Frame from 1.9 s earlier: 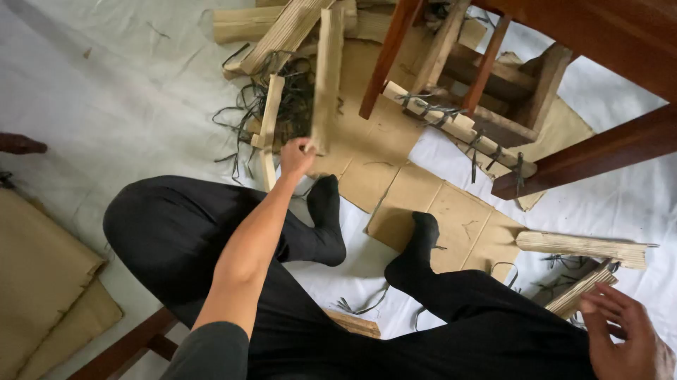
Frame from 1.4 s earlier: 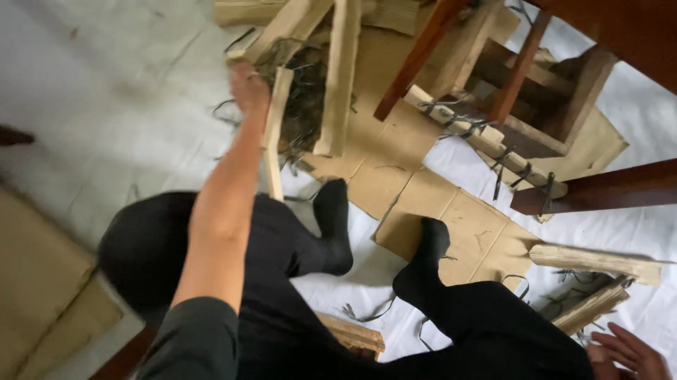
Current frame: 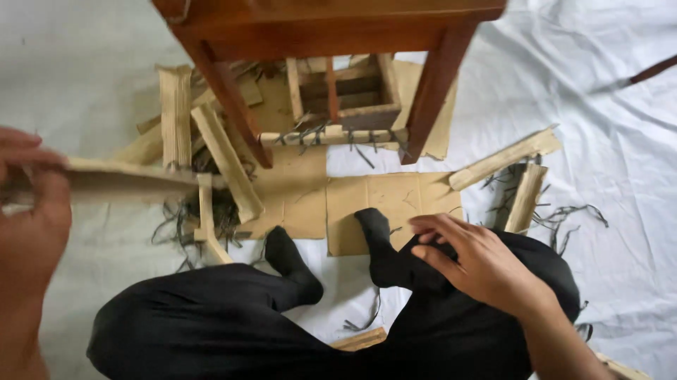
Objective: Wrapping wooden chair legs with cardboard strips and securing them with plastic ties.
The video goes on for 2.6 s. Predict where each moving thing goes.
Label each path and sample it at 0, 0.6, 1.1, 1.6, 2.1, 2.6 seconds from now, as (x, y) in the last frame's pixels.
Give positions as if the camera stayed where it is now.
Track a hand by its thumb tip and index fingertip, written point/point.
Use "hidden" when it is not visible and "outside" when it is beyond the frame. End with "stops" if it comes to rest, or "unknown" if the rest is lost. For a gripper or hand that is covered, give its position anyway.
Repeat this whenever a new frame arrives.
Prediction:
wide folded cardboard strip: (122, 182) (411, 206) (431, 148) (445, 99) (443, 95) (444, 91)
left hand: (43, 179)/(52, 183) (393, 153)/(392, 158) (413, 89)/(423, 89) (416, 104)/(425, 76) (393, 103)/(403, 78) (379, 97)/(386, 69)
right hand: (417, 252)/(416, 226) (409, 206)/(392, 177) (456, 135)/(446, 130) (472, 78)/(470, 87) (472, 60)/(479, 64) (448, 83)/(465, 74)

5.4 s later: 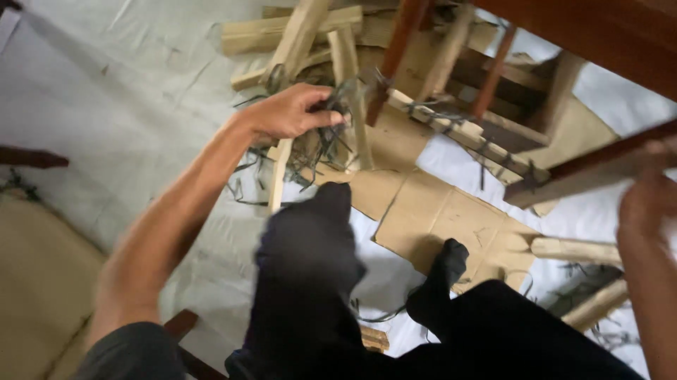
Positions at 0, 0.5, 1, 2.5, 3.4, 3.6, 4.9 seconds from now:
wide folded cardboard strip: hidden (638, 152) (651, 174) outside outside outside (632, 157)
bunch of dark plastic ties: (330, 129) (390, 199) (412, 220) (418, 228) stops
left hand: (343, 122)/(342, 122) (394, 203)/(390, 194) (437, 206)/(428, 208) outside outside outside (608, 86)/(611, 84)

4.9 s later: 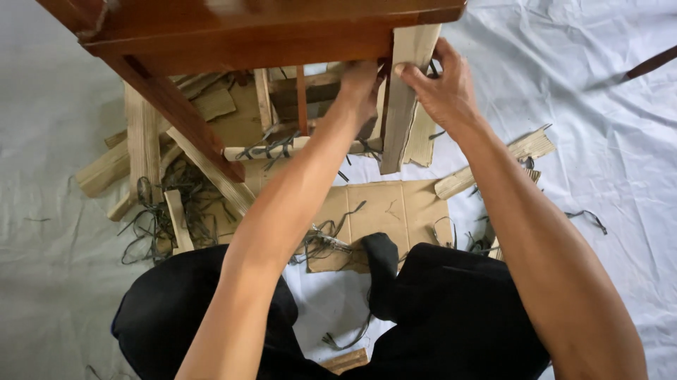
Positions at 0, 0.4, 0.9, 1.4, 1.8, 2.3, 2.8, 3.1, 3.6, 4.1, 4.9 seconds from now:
wide folded cardboard strip: (404, 97) (405, 101) (420, 96) (419, 92) (406, 95) stops
dark plastic tie: (432, 69) (382, 83) (416, 67) (418, 66) (415, 69) (416, 66) (421, 69) (418, 62) (412, 59) (416, 56) (419, 51)
left hand: (379, 54)/(382, 51) (390, 77)/(383, 76) (411, 76)/(409, 72) (413, 71)/(402, 69) (412, 70)/(403, 66) (413, 75)/(410, 61) (425, 89)/(423, 79) (418, 55)/(417, 50) (407, 63)/(400, 69) (411, 53)/(409, 70) (389, 50)/(382, 38)
right hand: (401, 67)/(411, 52) (401, 67)/(424, 50) (413, 64)/(438, 50) (418, 61)/(429, 59) (429, 72)/(425, 61) (429, 68)/(422, 57) (422, 77)/(413, 55) (416, 76)/(411, 69) (415, 76)/(413, 63) (425, 67)/(426, 63) (445, 50)/(448, 59)

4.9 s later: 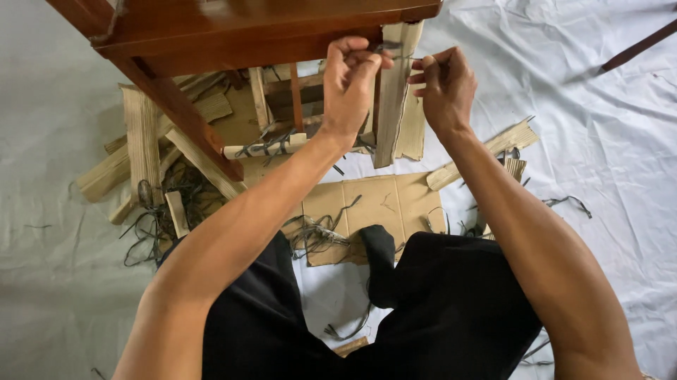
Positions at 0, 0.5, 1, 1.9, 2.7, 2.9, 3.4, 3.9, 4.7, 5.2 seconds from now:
left hand: (373, 58)/(366, 47) (381, 67)/(380, 52) (390, 73)/(385, 61) (395, 60)/(392, 71) (395, 63)/(389, 71) (396, 63)/(391, 69) (398, 62)/(392, 71) (396, 62)/(393, 69) (396, 63)/(391, 69) (400, 65)/(388, 63)
right hand: (427, 55)/(430, 64) (429, 45)/(431, 55) (398, 79)/(406, 66) (396, 82)/(397, 65) (421, 58)/(422, 62) (427, 55)/(425, 58) (423, 52)/(420, 55) (418, 58)/(420, 63) (416, 62)/(410, 65) (420, 61)/(419, 55)

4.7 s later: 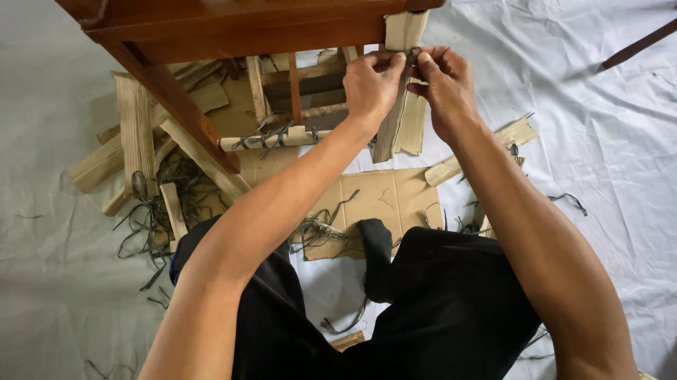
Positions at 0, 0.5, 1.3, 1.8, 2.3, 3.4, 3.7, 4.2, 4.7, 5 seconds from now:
dark plastic tie: hidden hidden hidden hidden hidden hidden (432, 62) (415, 65) (389, 85) (380, 95)
left hand: (402, 53)/(395, 60) (406, 56)/(394, 53) (412, 44)/(406, 43) (390, 42)/(382, 35) (368, 286)/(392, 266) (309, 184)/(320, 175) (344, 80)/(348, 61) (345, 66)/(350, 71) (359, 102)/(351, 106) (371, 115)/(362, 115)
right hand: (422, 53)/(415, 56) (426, 53)/(426, 46) (432, 52)/(431, 48) (434, 64)/(440, 57) (425, 172)/(427, 161) (439, 160)/(430, 156) (448, 71)/(442, 70) (415, 67)/(413, 69) (415, 112)/(417, 112) (399, 109)/(398, 99)

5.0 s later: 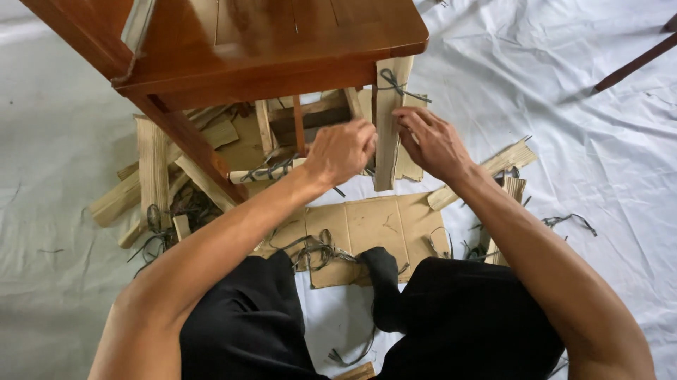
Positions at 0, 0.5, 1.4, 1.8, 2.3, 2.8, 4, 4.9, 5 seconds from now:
dark plastic tie: (383, 118) (384, 117) (392, 118) (392, 112) (394, 107) (396, 104) (399, 107) (400, 97) (400, 96)
left hand: (375, 136)/(367, 137) (387, 146)/(380, 144) (386, 114)/(377, 125) (385, 109)/(380, 115) (377, 106)/(373, 112) (378, 105)/(371, 110) (402, 116)/(397, 114) (392, 105)/(395, 89) (399, 107)/(399, 86)
right hand: (401, 130)/(400, 121) (396, 121)/(393, 109) (397, 127)/(398, 120) (406, 117)/(409, 116) (425, 101)/(421, 107) (412, 105)/(403, 111) (403, 101)/(401, 100) (401, 99)/(397, 99) (401, 98)/(396, 97)

